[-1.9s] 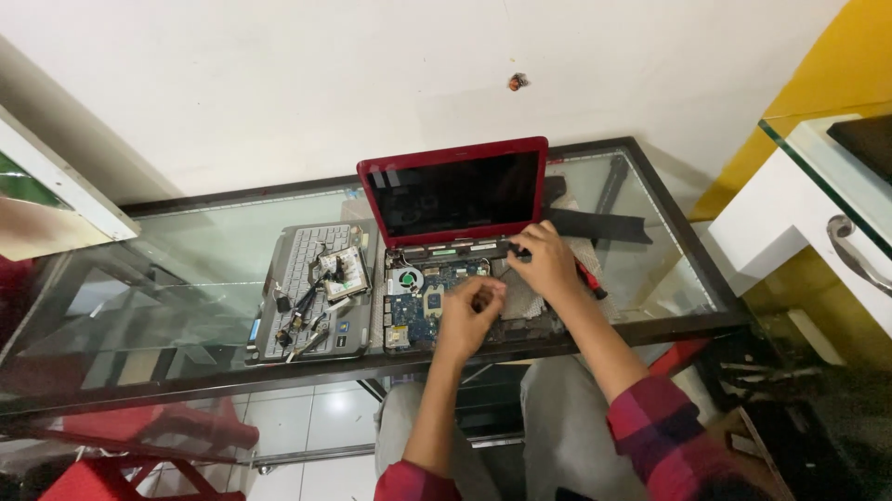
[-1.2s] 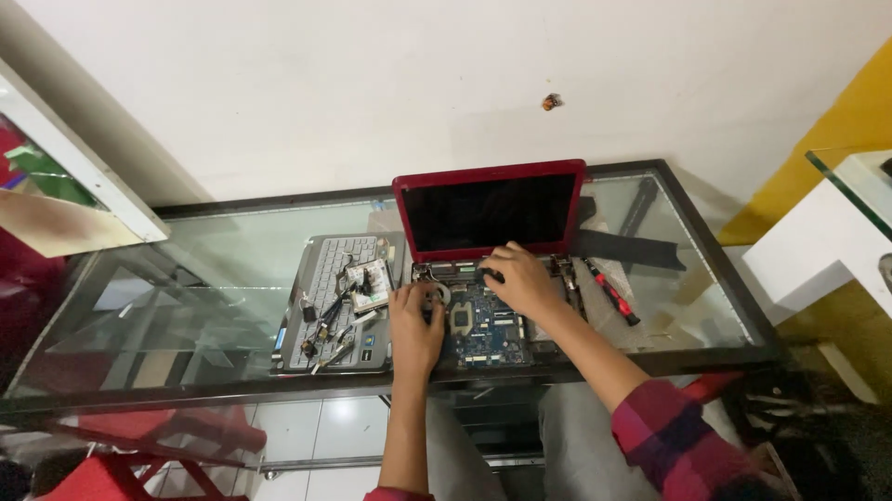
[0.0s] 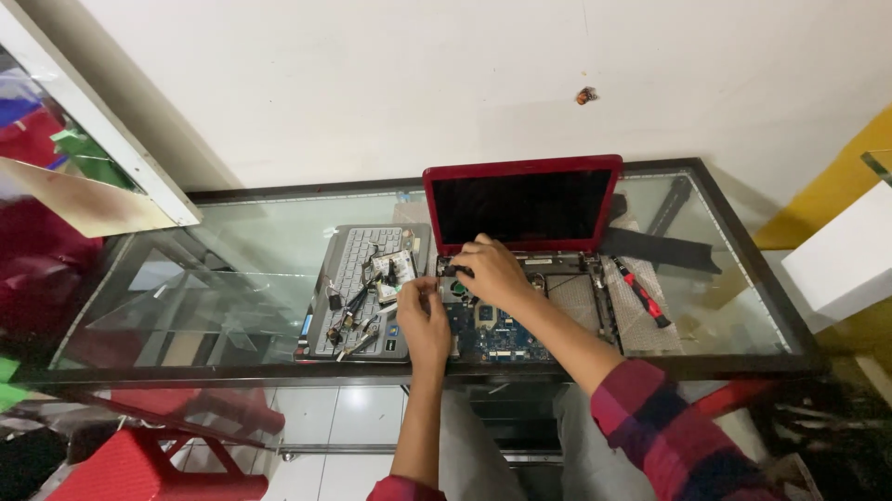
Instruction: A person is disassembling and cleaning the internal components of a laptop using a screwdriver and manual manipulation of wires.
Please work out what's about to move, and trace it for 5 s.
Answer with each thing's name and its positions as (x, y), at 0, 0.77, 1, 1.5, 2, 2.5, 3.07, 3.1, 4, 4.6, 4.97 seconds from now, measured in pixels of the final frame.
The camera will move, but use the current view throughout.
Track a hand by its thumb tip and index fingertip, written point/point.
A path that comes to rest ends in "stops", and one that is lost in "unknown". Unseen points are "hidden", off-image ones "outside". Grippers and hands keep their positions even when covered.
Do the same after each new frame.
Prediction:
small black cleaning sponge: (461, 271) (447, 295) (447, 301) (442, 318) (439, 346) (448, 353) (493, 363) (499, 363) (618, 332) (601, 310) (598, 308)
left hand: (430, 294)/(438, 287) (405, 283)/(423, 277) (404, 283)/(422, 278) (394, 282)/(418, 278) (387, 286)/(412, 280) (392, 283)/(419, 284) (439, 278)/(459, 284) (440, 278)/(460, 285) (435, 282)/(458, 290) stops
right hand: (460, 271)/(456, 269) (452, 296)/(449, 294) (452, 305)/(449, 300) (447, 321)/(446, 316) (438, 340)/(448, 347) (452, 356)/(456, 354) (487, 363)/(488, 361) (493, 363)/(493, 362) (615, 342)/(615, 328) (601, 315)/(604, 310) (604, 316)/(606, 310)

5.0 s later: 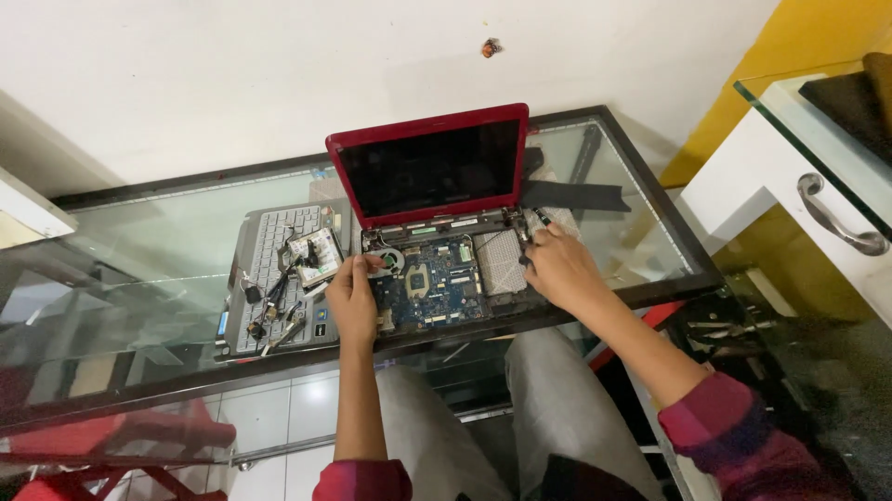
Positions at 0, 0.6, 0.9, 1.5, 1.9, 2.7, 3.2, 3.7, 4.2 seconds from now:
small black cleaning sponge: (525, 260) (537, 262) (532, 243) (536, 240) (542, 251) (533, 256) (528, 267) (532, 273) (504, 287)
left hand: (355, 257)/(382, 262) (354, 255)/(380, 261) (354, 253)/(382, 260) (355, 255)/(382, 261) (354, 256)/(382, 262) (415, 273)/(418, 260) (453, 291)/(443, 274) (449, 288)/(440, 274) (446, 287)/(440, 272)
right hand: (531, 267)/(533, 261) (527, 275)/(533, 262) (531, 255)/(534, 235) (533, 254)/(535, 225) (538, 259)/(530, 240) (531, 260)/(523, 249) (532, 267)/(526, 266) (529, 273)/(533, 269) (507, 301)/(512, 301)

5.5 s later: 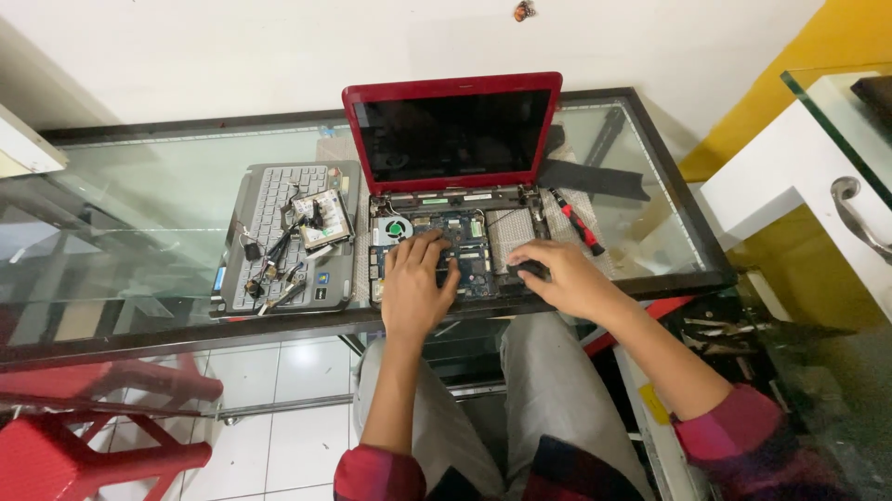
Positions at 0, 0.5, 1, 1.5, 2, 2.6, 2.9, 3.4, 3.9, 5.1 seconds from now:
small black cleaning sponge: (530, 270) (540, 272) (541, 266) (540, 280) (545, 275) (522, 276) (523, 275) (523, 273) (504, 270) (523, 278)
left hand: (451, 262)/(447, 248) (451, 260)/(447, 247) (458, 260)/(458, 257) (520, 291)/(515, 284) (486, 262)/(490, 259) (442, 251)/(443, 242) stops
right hand: (522, 273)/(511, 264) (536, 277)/(520, 266) (529, 277)/(516, 252) (522, 288)/(518, 270) (528, 276)/(521, 267) (514, 281)/(517, 281) (515, 277)/(517, 273) (519, 275)/(524, 274) (502, 276)/(506, 275) (517, 280)/(520, 277)

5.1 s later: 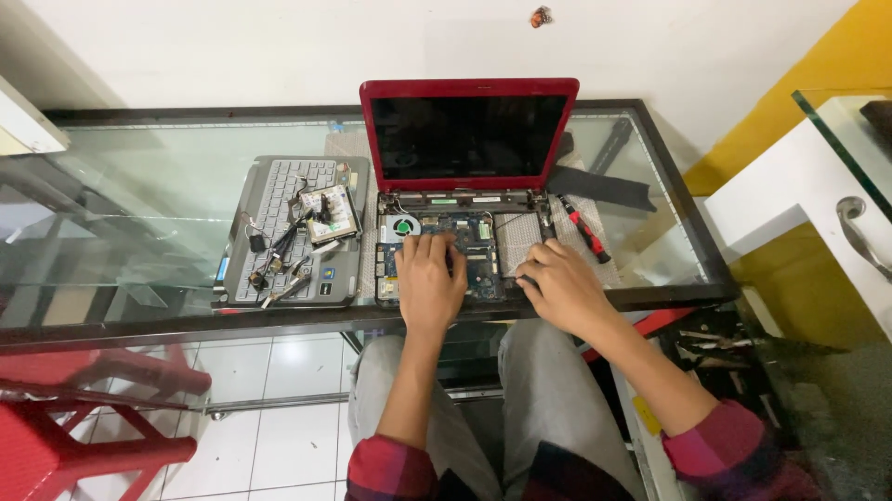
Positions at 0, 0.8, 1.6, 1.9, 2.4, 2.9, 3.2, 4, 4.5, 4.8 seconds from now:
small black cleaning sponge: (528, 283) (542, 274) (559, 277) (555, 278) (543, 283) (538, 286) (542, 286) (517, 287) (565, 271) (552, 277)
left hand: (450, 251)/(453, 246) (485, 269)/(479, 251) (487, 270)/(481, 252) (485, 267)/(480, 252) stops
right hand: (523, 285)/(525, 282) (534, 280)/(537, 276) (552, 285)/(554, 282) (547, 285)/(548, 282) (539, 287)/(540, 283) (532, 289)/(533, 285) (537, 292)/(540, 289) (518, 294)/(522, 291) (560, 280)/(562, 277) (548, 283)/(550, 281)

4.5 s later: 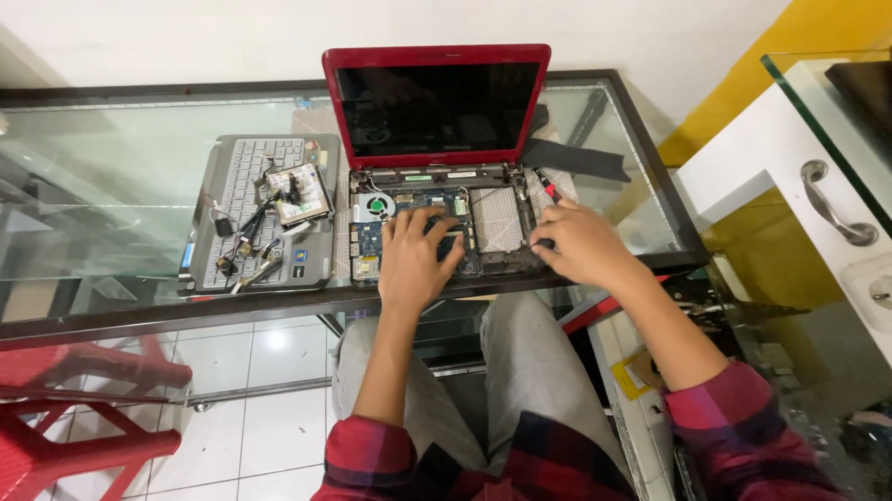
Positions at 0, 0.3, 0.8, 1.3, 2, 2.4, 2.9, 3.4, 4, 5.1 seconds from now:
small black cleaning sponge: (544, 244) (530, 250) (538, 254) (535, 252) (527, 213) (528, 226) (516, 231) (490, 267) (464, 259) (443, 266)
left hand: (460, 238)/(454, 226) (458, 238)/(454, 226) (457, 237)/(454, 225) (458, 237)/(455, 225) (457, 236)/(453, 225) (454, 236)/(451, 226) (421, 226)/(430, 226) (424, 229)/(431, 229) (401, 246)/(408, 243) (365, 230)/(383, 234)
right hand: (539, 253)/(540, 250) (526, 256)/(528, 254) (535, 262)/(535, 258) (529, 261)/(530, 257) (525, 214)/(528, 214) (524, 229)/(530, 228) (508, 238)/(500, 231) (480, 270)/(479, 267) (452, 260)/(451, 256) (431, 268)/(432, 265)

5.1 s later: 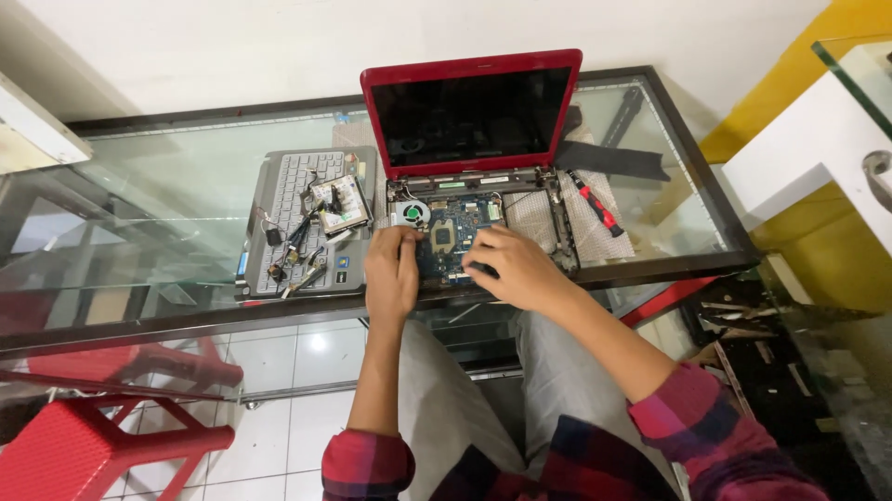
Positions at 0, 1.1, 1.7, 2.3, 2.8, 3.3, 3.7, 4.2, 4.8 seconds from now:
small black cleaning sponge: (481, 269) (428, 262) (438, 283) (428, 278) (441, 273) (472, 261) (473, 254) (481, 247) (473, 259)
left hand: (406, 236)/(423, 239) (377, 225)/(398, 230) (377, 225)/(397, 231) (381, 227)/(402, 231) (378, 226)/(401, 229) (386, 228)/(405, 229) (385, 225)/(405, 230) (377, 230)/(393, 228) (370, 254)/(364, 221)
right hand: (469, 271)/(471, 268) (424, 264)/(424, 258) (429, 286)/(430, 281) (428, 282)/(429, 277) (438, 282)/(436, 279) (476, 268)/(478, 254) (478, 260)/(476, 243) (487, 255)/(485, 223) (463, 256)/(462, 246)

